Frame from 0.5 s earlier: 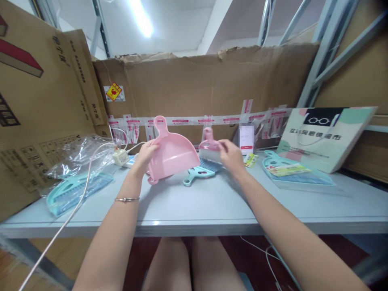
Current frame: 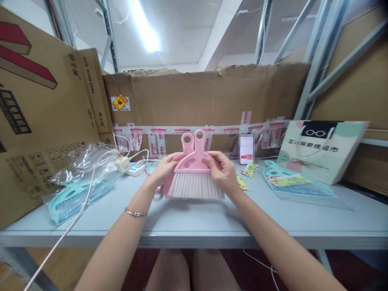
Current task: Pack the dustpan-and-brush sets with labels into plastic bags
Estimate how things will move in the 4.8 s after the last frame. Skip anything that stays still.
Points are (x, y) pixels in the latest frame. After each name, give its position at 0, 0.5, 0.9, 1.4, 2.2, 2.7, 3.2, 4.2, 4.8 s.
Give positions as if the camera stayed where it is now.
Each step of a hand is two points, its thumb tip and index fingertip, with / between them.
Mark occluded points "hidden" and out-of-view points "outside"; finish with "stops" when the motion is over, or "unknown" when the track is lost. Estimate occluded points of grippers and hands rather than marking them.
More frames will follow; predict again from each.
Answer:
pink dustpan: (181, 168) (192, 175) (192, 176) (191, 183) (187, 180) (187, 184) (184, 185) (184, 160) (178, 156)
pink brush with white bristles: (196, 170) (193, 172) (192, 174) (190, 181) (186, 176) (185, 181) (183, 182) (183, 159) (177, 154)
green and yellow paper label: (241, 183) (241, 183) (241, 183) (241, 183) (241, 183) (241, 183) (241, 183) hidden (184, 158)
left hand: (183, 163)/(188, 155) (191, 161)/(194, 161) (191, 162)/(194, 160) (190, 165)/(184, 170) (185, 160)/(179, 168) (185, 162)/(179, 169) (185, 160)/(181, 166) (179, 157)/(176, 157) (177, 154)/(173, 153)
right hand: (207, 158)/(205, 156) (203, 163)/(200, 162) (201, 162)/(205, 158) (194, 166)/(191, 169) (194, 166)/(190, 170) unknown

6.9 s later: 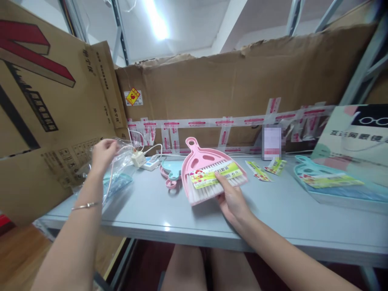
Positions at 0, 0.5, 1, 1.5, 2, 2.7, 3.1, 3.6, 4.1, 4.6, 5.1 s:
pink dustpan: (210, 171) (209, 176) (220, 181) (255, 231) (256, 255) (229, 202) (218, 192) (207, 189) (211, 195) (215, 189) (217, 191)
pink brush with white bristles: (209, 168) (208, 172) (218, 177) (254, 225) (252, 246) (228, 198) (217, 187) (206, 186) (210, 191) (215, 185) (216, 188)
green and yellow paper label: (215, 176) (215, 179) (229, 187) (273, 242) (274, 276) (237, 214) (224, 202) (211, 199) (214, 202) (219, 195) (220, 196)
clear plastic bag: (108, 162) (113, 155) (118, 117) (181, 181) (224, 182) (222, 176) (212, 180) (202, 184) (211, 195) (218, 201) (223, 205)
left hand: (121, 144)/(122, 144) (120, 145)/(123, 143) (119, 115)/(115, 116) (189, 178)/(198, 181) (211, 195)/(226, 191) (205, 188)/(201, 170) (189, 183)/(199, 185) (199, 199)/(192, 188) (198, 201)/(193, 190) (205, 204)/(191, 186) (203, 204)/(197, 193)
right hand: (214, 172)/(218, 168) (213, 174)/(218, 170) (227, 177)/(232, 175) (269, 220)/(263, 216) (269, 245)/(261, 243) (238, 205)/(239, 198) (225, 195)/(229, 190) (226, 190)/(222, 192) (241, 206)/(226, 193) (241, 200)/(246, 214) (257, 252)/(260, 207)

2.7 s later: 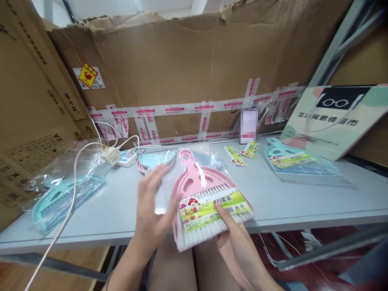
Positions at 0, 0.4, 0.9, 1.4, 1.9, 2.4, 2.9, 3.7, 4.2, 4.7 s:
pink dustpan: (206, 198) (196, 189) (184, 188) (188, 194) (193, 186) (196, 188) (192, 195) (188, 192) (182, 165) (175, 165)
pink brush with white bristles: (205, 194) (194, 184) (184, 184) (187, 190) (192, 182) (194, 185) (190, 190) (186, 188) (180, 162) (174, 163)
green and yellow paper label: (213, 208) (201, 198) (189, 198) (192, 201) (197, 191) (199, 193) (195, 199) (190, 200) (187, 178) (179, 176)
clear plastic bag: (197, 176) (190, 177) (180, 183) (188, 195) (195, 199) (202, 203) (193, 200) (189, 195) (187, 169) (177, 169)
left hand: (180, 192)/(175, 172) (164, 186)/(177, 182) (175, 202)/(170, 187) (175, 204)/(172, 187) (181, 207)/(169, 184) (180, 206)/(175, 190) (181, 251)/(179, 213) (170, 207)/(170, 210) (163, 197)/(158, 198) (157, 186)/(151, 173)
right hand: (213, 204)/(216, 190) (201, 195)/(207, 183) (203, 187)/(200, 187) (215, 209)/(203, 190) (217, 197)/(222, 206) (231, 241)/(234, 200) (227, 214)/(216, 215) (214, 194)/(217, 184) (185, 200)/(183, 174) (199, 168)/(193, 170)

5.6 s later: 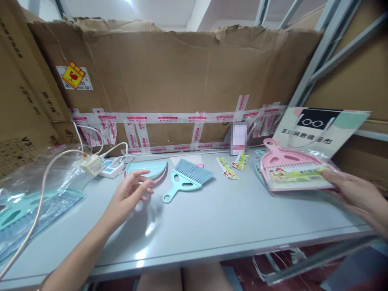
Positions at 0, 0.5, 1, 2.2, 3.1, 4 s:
pink dustpan: (293, 167) (282, 165) (273, 164) stops
pink brush with white bristles: (292, 165) (284, 164) (277, 164) stops
green and yellow paper label: (297, 174) (289, 172) (282, 171) stops
clear plastic bag: (295, 170) (287, 169) (279, 168) stops
teal dustpan: (147, 169) (147, 169) (147, 169) (178, 168) (164, 181) (159, 174)
teal brush with blue bristles: (188, 179) (188, 179) (188, 179) hidden hidden (221, 144)
left hand: (151, 180)/(149, 174) (148, 180)/(147, 178) (145, 190)/(146, 183) (159, 129)/(172, 135) (156, 160)/(158, 156) (150, 155)/(152, 151)

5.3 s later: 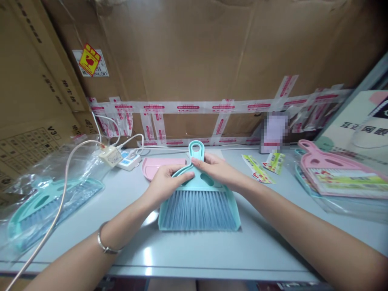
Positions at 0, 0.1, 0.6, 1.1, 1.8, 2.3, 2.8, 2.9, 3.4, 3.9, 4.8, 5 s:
teal dustpan: (198, 196) (198, 195) (193, 188) (193, 186) (187, 176) (189, 177) (195, 170) (196, 170) (201, 171) (204, 172) (253, 212) (245, 219)
teal brush with blue bristles: (198, 191) (198, 190) (192, 183) (192, 181) (186, 171) (187, 171) (193, 166) (194, 165) (199, 167) (202, 169) (249, 205) (241, 212)
green and yellow paper label: (257, 169) (257, 169) (257, 169) (256, 170) (186, 200) (194, 187) (195, 179) (196, 178) (204, 180) (209, 178) (291, 233) (265, 230)
clear plastic bag: hidden hidden hidden hidden hidden hidden hidden hidden (56, 164) (45, 135) (162, 179) (169, 166)
left hand: (196, 173)/(195, 177) (195, 172)/(195, 171) (189, 169)/(190, 163) (188, 166)/(188, 162) (180, 158)/(181, 160) (191, 182)/(187, 163) (191, 173)/(187, 161) (193, 175)/(188, 161) (79, 149)/(73, 147) (29, 106)/(31, 109) (179, 180)/(178, 176) (176, 172)/(176, 173)
right hand: (187, 161)/(189, 165) (194, 156)/(194, 161) (247, 159)/(247, 151) (248, 162)/(252, 158) (193, 176)/(199, 176) (201, 167)/(204, 168) (202, 167)/(203, 158) (199, 168)/(201, 158) (205, 166)/(204, 159) (209, 165)/(207, 158) (259, 198)/(250, 183) (247, 203)/(239, 191)

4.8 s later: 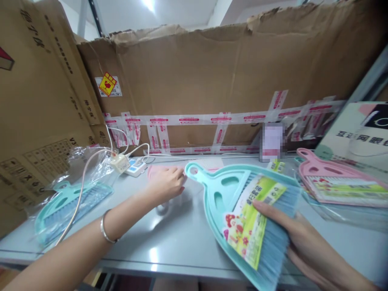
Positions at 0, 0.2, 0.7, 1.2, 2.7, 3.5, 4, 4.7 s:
teal dustpan: (246, 214) (239, 222) (217, 204) (219, 190) (194, 170) (199, 173) (200, 169) (208, 173)
teal brush with blue bristles: (242, 209) (236, 215) (216, 199) (217, 185) (193, 167) (198, 170) (199, 166) (208, 171)
green and yellow paper label: (253, 218) (240, 220) (213, 204) (218, 189) (193, 170) (199, 173) (198, 168) (210, 173)
clear plastic bag: (165, 184) (172, 172) (182, 170) (190, 168) (190, 167) (199, 179) (203, 177) (208, 177)
left hand: (180, 185)/(180, 182) (178, 178)/(178, 179) (191, 173)/(202, 169) (195, 179)/(196, 184) (185, 179)/(186, 170) (191, 184)/(190, 173) (185, 177)/(186, 174) (194, 201)/(184, 167)
right hand: (249, 201)/(245, 188) (240, 206)/(235, 196) (216, 193)/(215, 186) (218, 183)/(218, 177) (220, 176)/(222, 185) (220, 179)/(222, 191) (232, 215)/(233, 168) (241, 193)/(236, 197)

